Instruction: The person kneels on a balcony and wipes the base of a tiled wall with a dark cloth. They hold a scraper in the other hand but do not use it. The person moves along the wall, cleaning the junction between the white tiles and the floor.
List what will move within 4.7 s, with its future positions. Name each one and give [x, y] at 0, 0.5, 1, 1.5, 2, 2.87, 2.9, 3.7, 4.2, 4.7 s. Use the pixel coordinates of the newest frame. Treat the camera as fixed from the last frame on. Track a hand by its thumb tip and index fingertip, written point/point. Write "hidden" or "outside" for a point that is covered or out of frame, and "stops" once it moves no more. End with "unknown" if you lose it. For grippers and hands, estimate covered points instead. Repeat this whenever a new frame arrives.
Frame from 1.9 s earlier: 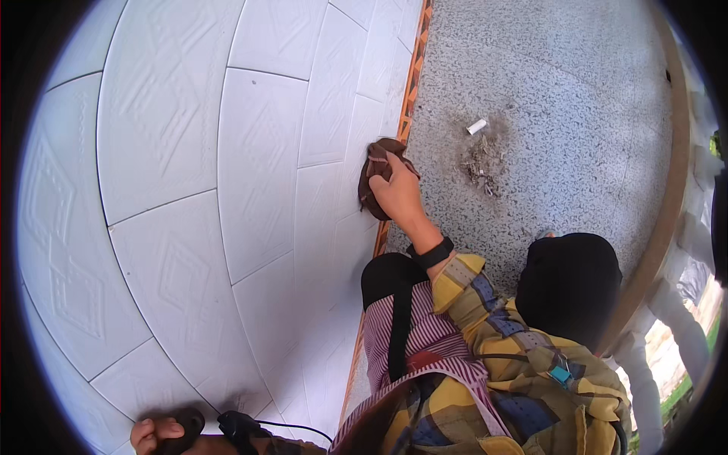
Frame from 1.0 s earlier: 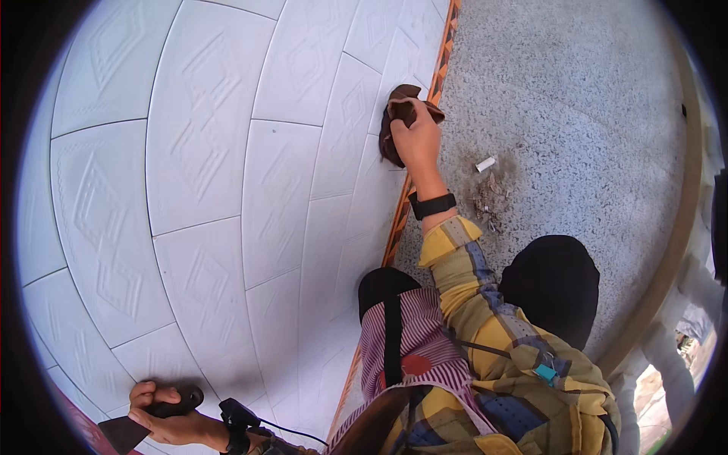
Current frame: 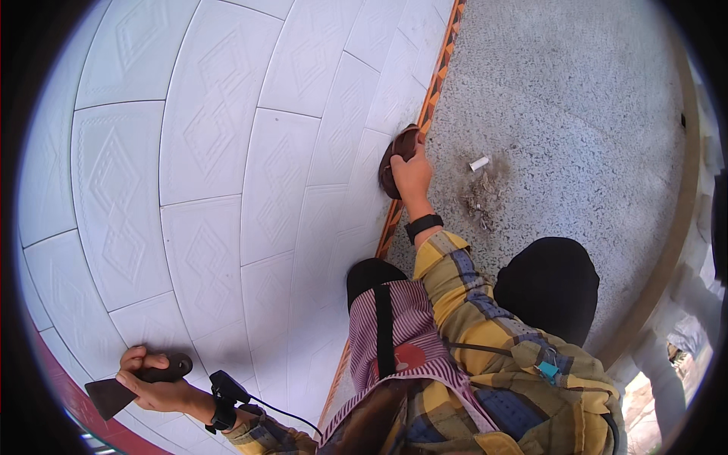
dark brown cloth: [397, 157] [383, 221] [403, 150] [409, 121] [423, 128] [381, 188] [385, 193] [401, 189] [393, 178] [393, 214]
left hand: [115, 375]/[138, 363] [116, 376]/[137, 360] [121, 386]/[139, 371] [116, 381]/[135, 371] [115, 379]/[140, 373] [120, 390]/[137, 367] [121, 392]/[136, 366] [119, 386]/[135, 371] [113, 374]/[137, 366] [114, 379]/[135, 367]
right hand: [398, 157]/[411, 147] [384, 214]/[396, 195] [382, 165]/[389, 137] [415, 112]/[422, 103] [435, 115]/[443, 113] [392, 181]/[395, 172] [394, 183]/[397, 174] [414, 177]/[423, 166] [400, 157]/[400, 152] [392, 191]/[398, 195]

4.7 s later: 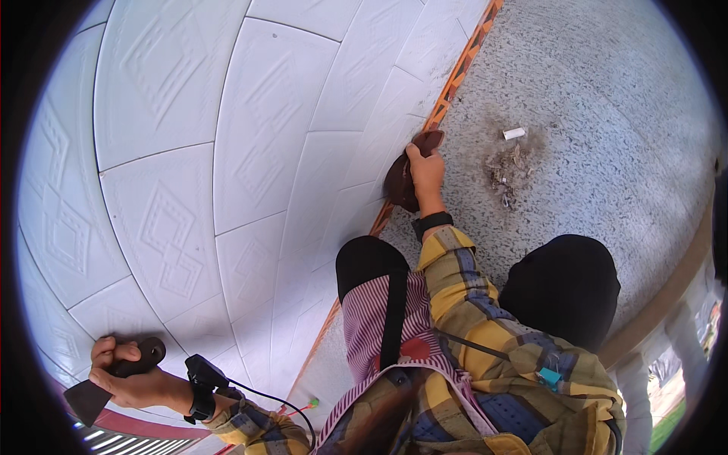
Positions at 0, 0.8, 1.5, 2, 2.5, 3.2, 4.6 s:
dark brown cloth: [406, 171] [412, 160] [403, 185] [400, 194] [394, 204] [395, 196] [410, 168]
right hand: [409, 145]/[414, 150] [415, 136]/[421, 138] [406, 161]/[413, 162] [403, 168]/[409, 169] [395, 181]/[402, 181] [400, 167]/[408, 167] [421, 149]/[433, 144]

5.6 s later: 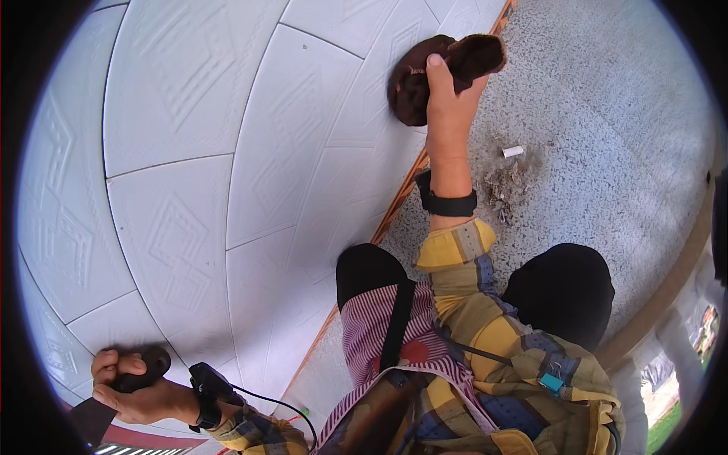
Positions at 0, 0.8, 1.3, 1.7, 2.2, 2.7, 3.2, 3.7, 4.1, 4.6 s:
dark brown cloth: [438, 74] [419, 106] [438, 110] [446, 101] [431, 14] outside [426, 86] [442, 88] [453, 33] [401, 5]
dark metal scraper: [117, 391] [113, 389] [111, 388] [119, 384] [113, 389] [109, 387] [108, 383] stops
left hand: [92, 389]/[116, 371] [89, 384]/[112, 366] [86, 377]/[109, 366] [88, 385]/[109, 364] [87, 385]/[115, 365] [89, 376]/[118, 369] [87, 369]/[114, 361] [87, 370]/[113, 361] [87, 366]/[114, 357] [90, 374]/[118, 366]
right hand: [434, 56]/[459, 49] [424, 90]/[433, 86] [453, 89]/[458, 91] [452, 84]/[460, 85] [430, 5]/[441, 3] outside [435, 60]/[438, 62] [461, 63]/[464, 71] [438, 29]/[451, 12] [373, 33]/[390, 9]

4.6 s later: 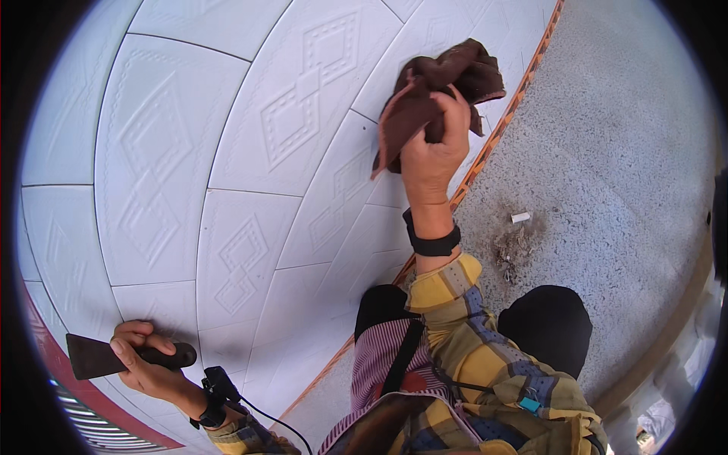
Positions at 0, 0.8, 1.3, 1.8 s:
dark brown cloth: [435, 93] [429, 106] [225, 173] [371, 122]
dark metal scraper: [127, 355] [127, 361] [121, 356] [143, 365]
left hand: [109, 342]/[139, 344] [112, 346]/[141, 345] [111, 342]/[146, 342] [134, 352]/[162, 353]
right hand: [411, 116]/[426, 97] [387, 128]/[428, 98] [239, 260]/[216, 234] [343, 144]/[370, 117]

